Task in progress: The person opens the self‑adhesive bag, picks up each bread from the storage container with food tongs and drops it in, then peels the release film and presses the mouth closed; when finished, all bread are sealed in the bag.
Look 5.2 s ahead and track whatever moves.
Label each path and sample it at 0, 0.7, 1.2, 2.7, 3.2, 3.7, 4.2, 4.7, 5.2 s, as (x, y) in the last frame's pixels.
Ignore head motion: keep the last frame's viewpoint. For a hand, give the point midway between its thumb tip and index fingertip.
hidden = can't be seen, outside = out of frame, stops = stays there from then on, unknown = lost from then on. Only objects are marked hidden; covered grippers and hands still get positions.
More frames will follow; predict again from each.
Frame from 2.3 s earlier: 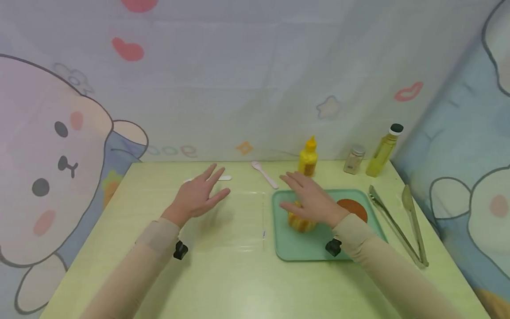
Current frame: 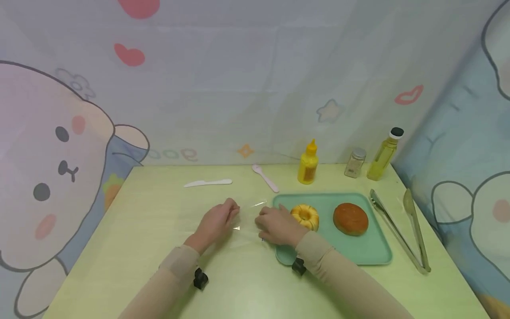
right hand: (258, 227) (249, 218) (250, 221) (303, 205) (358, 211) (395, 224) (402, 233) (403, 236) (410, 230)

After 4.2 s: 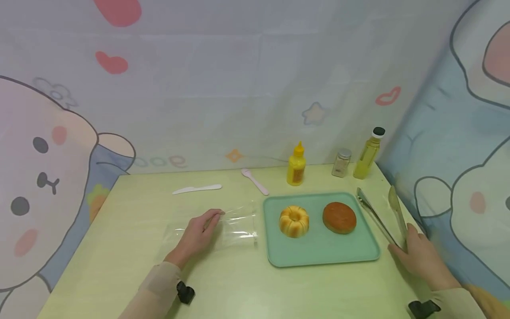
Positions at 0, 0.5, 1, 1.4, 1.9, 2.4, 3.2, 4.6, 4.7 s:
metal food tongs: (390, 223) (388, 221) (388, 219) (392, 214) (377, 218) (373, 226) (366, 227) (309, 213) (303, 212)
round brown bun: (339, 217) (339, 217) (339, 217) (339, 217) (339, 217) (339, 217) (339, 216) (284, 205) (277, 206)
right hand: (389, 229) (390, 231) (396, 225) (397, 222) (385, 221) (375, 228) (370, 229) (322, 214) (316, 214)

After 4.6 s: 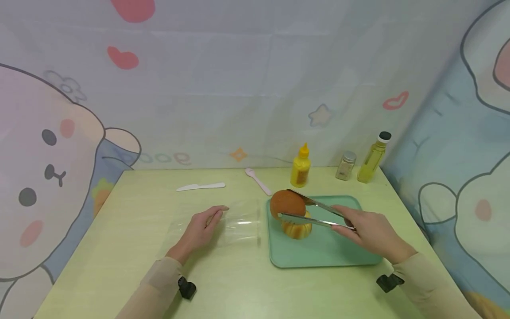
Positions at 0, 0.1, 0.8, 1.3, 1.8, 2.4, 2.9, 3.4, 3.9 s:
metal food tongs: (319, 214) (312, 213) (291, 216) (276, 217) (263, 220) (254, 219) (248, 224) (242, 223) (246, 223)
round brown bun: (288, 206) (281, 206) (259, 216) (245, 219) (234, 223) (229, 222) (225, 228) stops
left hand: (226, 208) (226, 207) (229, 208) (233, 209) (234, 208) (236, 209) (237, 208) (239, 210) (233, 210)
right hand: (326, 216) (319, 215) (295, 215) (281, 214) (268, 217) (260, 217) (254, 220) (251, 222) (255, 220)

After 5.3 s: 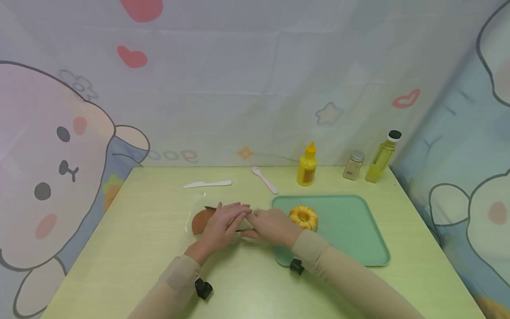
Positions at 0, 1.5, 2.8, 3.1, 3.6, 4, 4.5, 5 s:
metal food tongs: (239, 222) (282, 213) (333, 220) (335, 223) (334, 225) (335, 226) (328, 217) (311, 211)
yellow fluted ring bread: (304, 220) (304, 220) (304, 220) (304, 220) (301, 219) (301, 220) (293, 211) (274, 206)
left hand: (247, 210) (231, 197) (232, 200) stops
right hand: (245, 224) (287, 212) (338, 219) (339, 224) (338, 226) (339, 226) (334, 219) (318, 214)

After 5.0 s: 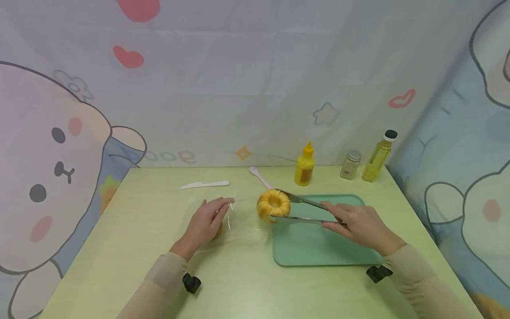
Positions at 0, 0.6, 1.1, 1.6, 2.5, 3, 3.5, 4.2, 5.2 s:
metal food tongs: (309, 211) (296, 214) (282, 217) (270, 218) (261, 219) (260, 221) (271, 221) (302, 217) (379, 211)
yellow fluted ring bread: (273, 206) (260, 215) (249, 219) (242, 221) (235, 222) stops
left hand: (231, 201) (231, 201) (233, 204) (236, 206) stops
right hand: (316, 213) (300, 214) (288, 215) (278, 216) (269, 218) (269, 220) (276, 218) (309, 217) (379, 217)

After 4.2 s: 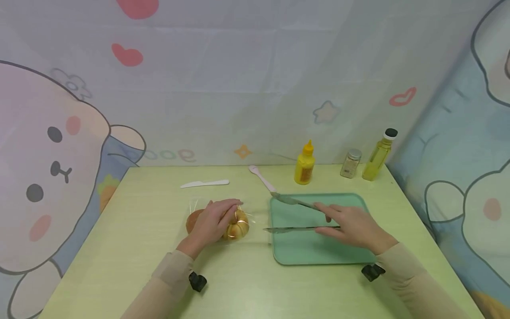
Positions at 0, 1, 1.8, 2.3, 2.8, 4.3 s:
metal food tongs: (303, 216) (381, 210) (401, 226) (401, 227) stops
left hand: (239, 203) (239, 204) (239, 202) (244, 194) (253, 191) (261, 197)
right hand: (310, 216) (379, 216) (397, 229) (398, 228) (376, 216) (263, 230)

